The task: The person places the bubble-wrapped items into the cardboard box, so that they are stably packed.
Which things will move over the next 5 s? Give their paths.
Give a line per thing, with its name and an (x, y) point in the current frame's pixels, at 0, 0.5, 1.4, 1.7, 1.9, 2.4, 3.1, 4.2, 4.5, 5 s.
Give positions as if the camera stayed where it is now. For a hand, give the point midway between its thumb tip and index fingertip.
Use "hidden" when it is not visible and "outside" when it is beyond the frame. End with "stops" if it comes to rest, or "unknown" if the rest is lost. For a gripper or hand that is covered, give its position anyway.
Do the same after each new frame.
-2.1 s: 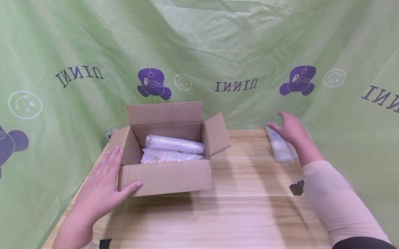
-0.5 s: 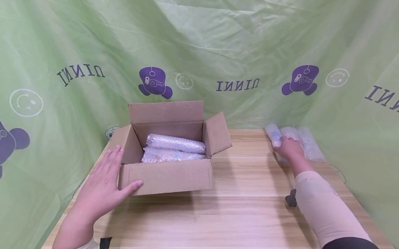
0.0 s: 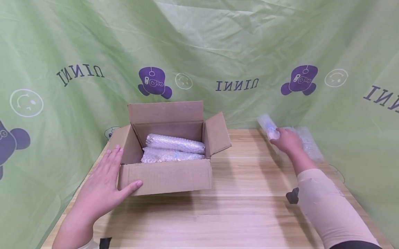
bubble-wrapped bluish item: (272, 133) (265, 118) (228, 95) (205, 96) (188, 109) (167, 135) (168, 151) stops
right hand: (275, 135) (269, 122) (240, 103) (218, 105) (201, 114) (177, 137) (175, 151) (177, 145) (189, 125) (237, 100)

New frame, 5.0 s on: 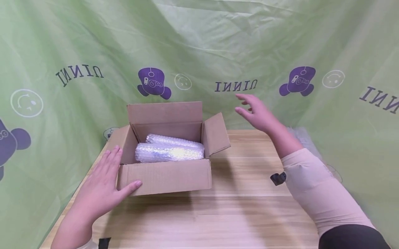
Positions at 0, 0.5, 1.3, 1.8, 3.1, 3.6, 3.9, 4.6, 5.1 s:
bubble-wrapped pinkish item: hidden hidden (289, 141) (289, 141) (286, 143) (278, 134) (270, 123) (249, 105) (216, 102)
right hand: (236, 101) (272, 106) (291, 133) (293, 143) (291, 143) (284, 132) (278, 124) (261, 107) (230, 105)

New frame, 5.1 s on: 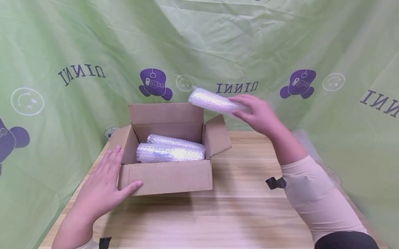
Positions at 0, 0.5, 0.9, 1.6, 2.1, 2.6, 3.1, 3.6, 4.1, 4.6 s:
bubble-wrapped pinkish item: (218, 103) (187, 113) (186, 115) (172, 136) stops
right hand: (231, 106) (198, 113) (197, 114) (180, 133) (177, 138) (178, 142) (189, 125) (242, 109) (285, 125) (305, 141)

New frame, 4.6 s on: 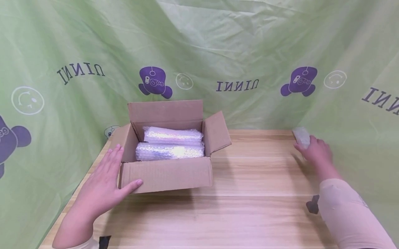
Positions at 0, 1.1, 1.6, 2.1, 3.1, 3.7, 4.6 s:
bubble-wrapped whitish item: (304, 141) (307, 143) (305, 144) (300, 145) (289, 149) (288, 145) (259, 120)
right hand: (306, 139) (307, 153) (312, 152) unknown

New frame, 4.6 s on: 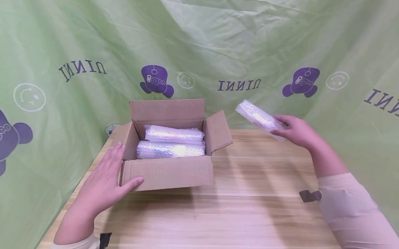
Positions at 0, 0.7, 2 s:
bubble-wrapped whitish item: (261, 120) (217, 108) (173, 149)
right hand: (273, 123) (231, 111) (186, 142)

